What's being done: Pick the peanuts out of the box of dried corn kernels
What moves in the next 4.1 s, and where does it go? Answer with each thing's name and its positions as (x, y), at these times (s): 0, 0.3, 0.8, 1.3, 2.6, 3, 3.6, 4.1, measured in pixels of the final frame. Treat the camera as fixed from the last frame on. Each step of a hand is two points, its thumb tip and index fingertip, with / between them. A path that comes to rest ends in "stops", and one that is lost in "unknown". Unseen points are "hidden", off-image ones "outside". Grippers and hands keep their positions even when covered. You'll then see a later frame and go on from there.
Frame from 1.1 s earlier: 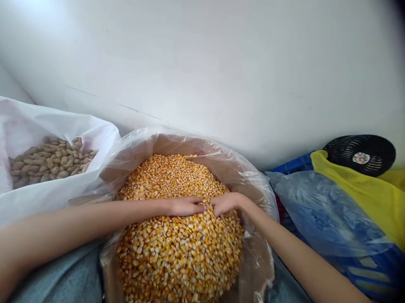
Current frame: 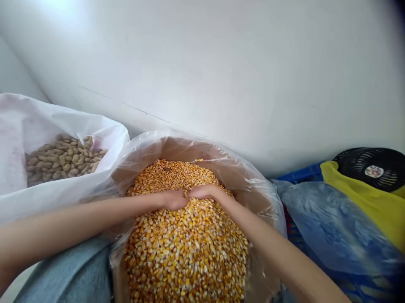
pile of dried yellow corn kernels: (185, 233) (184, 229) (184, 228) (191, 233) hidden (200, 272) (192, 253) (188, 252)
left hand: (194, 201)/(184, 197) (189, 193)/(187, 196) (164, 162)/(165, 162) (170, 172)/(172, 165) unknown
right hand: (191, 199)/(190, 203) (199, 197)/(197, 198) (176, 169)/(177, 168) (174, 157)/(172, 162) unknown

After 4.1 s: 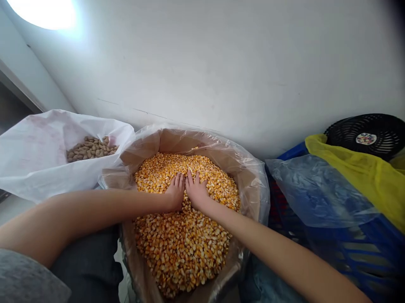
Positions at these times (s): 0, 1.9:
left hand: (181, 208)/(185, 180) (167, 159)/(165, 158)

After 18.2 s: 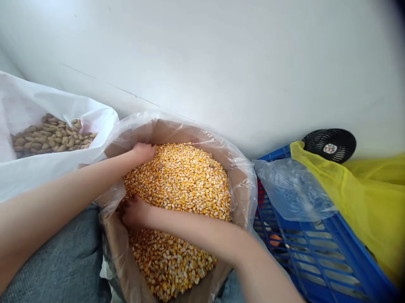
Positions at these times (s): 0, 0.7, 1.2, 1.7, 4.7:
left hand: (154, 152)/(153, 150) (160, 147)/(157, 147) (163, 171)/(160, 167) (177, 152)/(176, 146) (157, 147)/(160, 146)
right hand: (131, 225)/(132, 223) (212, 169)/(208, 163) (209, 155)/(211, 157) (213, 146)/(208, 149) (182, 188)/(179, 187)

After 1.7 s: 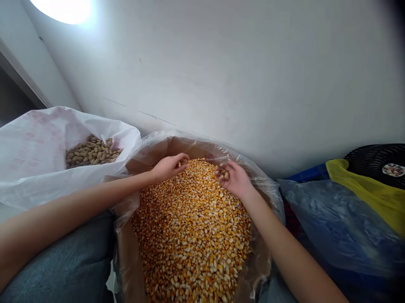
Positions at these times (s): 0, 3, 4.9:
pile of dried yellow corn kernels: (191, 231) (185, 237) hidden
left hand: (188, 167)/(188, 161) (171, 162)/(174, 161) (172, 167)/(174, 166)
right hand: (226, 162)/(221, 166) (193, 205)/(191, 204) unknown

